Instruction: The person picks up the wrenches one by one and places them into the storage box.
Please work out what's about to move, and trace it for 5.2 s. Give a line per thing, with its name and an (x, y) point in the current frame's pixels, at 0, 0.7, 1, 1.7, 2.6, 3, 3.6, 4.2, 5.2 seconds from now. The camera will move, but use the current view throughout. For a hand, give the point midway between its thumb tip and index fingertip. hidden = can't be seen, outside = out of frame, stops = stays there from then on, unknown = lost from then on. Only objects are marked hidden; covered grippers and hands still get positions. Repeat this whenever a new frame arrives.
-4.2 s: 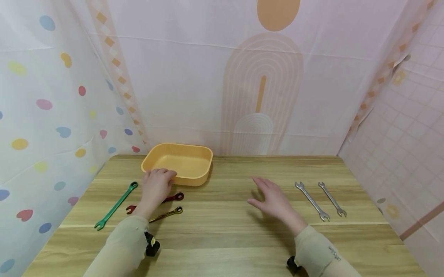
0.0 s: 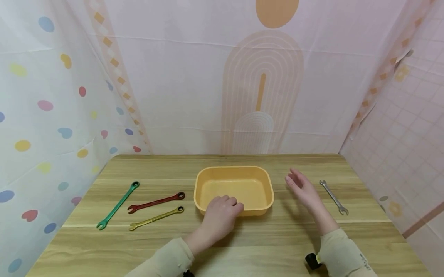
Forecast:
left hand: (226, 208) (229, 215) (231, 216) (230, 215) (206, 202) (189, 198) (174, 201) (165, 206) (158, 211)

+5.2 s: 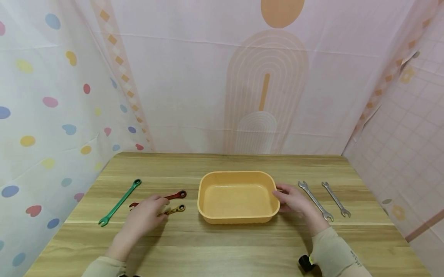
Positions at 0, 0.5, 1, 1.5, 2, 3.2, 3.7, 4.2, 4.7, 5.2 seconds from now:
gold ratchet wrench: (158, 216) (158, 216) (159, 215) (159, 215) (159, 215) (159, 214) (160, 214) (161, 211) (159, 202) (163, 193)
left hand: (159, 210) (158, 213) (156, 213) (156, 212) (156, 212) (156, 212) (160, 212) (160, 208) (158, 200) (162, 191)

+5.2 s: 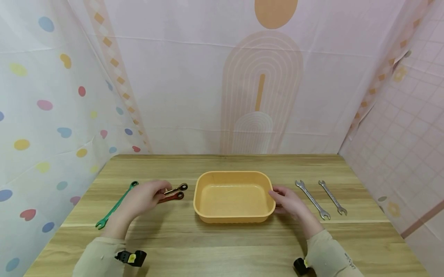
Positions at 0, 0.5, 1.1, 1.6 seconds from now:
gold ratchet wrench: (160, 195) (165, 189) (175, 184) (188, 181)
left hand: (159, 192) (163, 187) (174, 181) (186, 178)

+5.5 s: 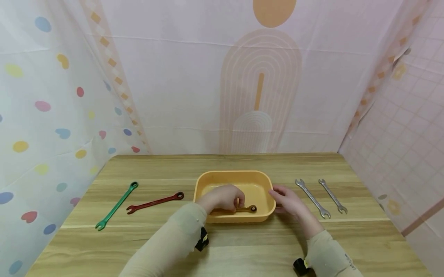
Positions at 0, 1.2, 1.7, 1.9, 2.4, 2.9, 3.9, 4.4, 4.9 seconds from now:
left hand: (225, 207) (228, 202) (229, 195) (230, 194) (233, 191) (231, 185) (203, 187) (184, 188) (168, 189)

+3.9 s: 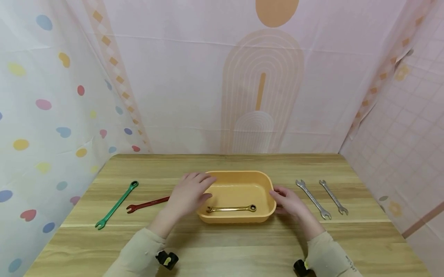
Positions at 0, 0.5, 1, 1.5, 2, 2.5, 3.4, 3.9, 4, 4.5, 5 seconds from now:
left hand: (204, 187) (184, 187) (168, 188) (159, 192) (153, 196) (152, 199) stops

